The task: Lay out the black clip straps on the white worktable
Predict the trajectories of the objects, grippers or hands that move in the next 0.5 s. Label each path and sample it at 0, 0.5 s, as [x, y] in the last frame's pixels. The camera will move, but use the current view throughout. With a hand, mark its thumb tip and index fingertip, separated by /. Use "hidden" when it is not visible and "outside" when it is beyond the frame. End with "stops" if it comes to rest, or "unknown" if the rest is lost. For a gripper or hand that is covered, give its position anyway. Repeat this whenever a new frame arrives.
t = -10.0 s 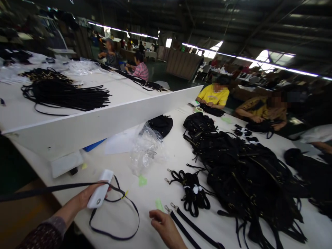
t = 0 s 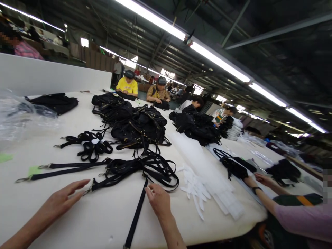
single black clip strap: [140, 204] [154, 195]
left hand: [83, 189]/[87, 179] [90, 184]/[93, 173]
right hand: [147, 188]/[148, 188] [148, 173]/[147, 173]

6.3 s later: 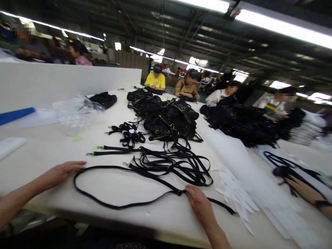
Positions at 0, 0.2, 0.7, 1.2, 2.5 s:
single black clip strap: [143, 184] [141, 181] [141, 182] [135, 186] [132, 197]
left hand: [64, 174]/[82, 169] [71, 172]/[85, 167] [78, 172]/[85, 169] [58, 178]/[66, 172] [115, 194]/[120, 191]
right hand: [186, 191]/[182, 188] [184, 192]/[182, 185] [180, 193]/[178, 188] [180, 194]/[178, 190] [193, 204]/[190, 195]

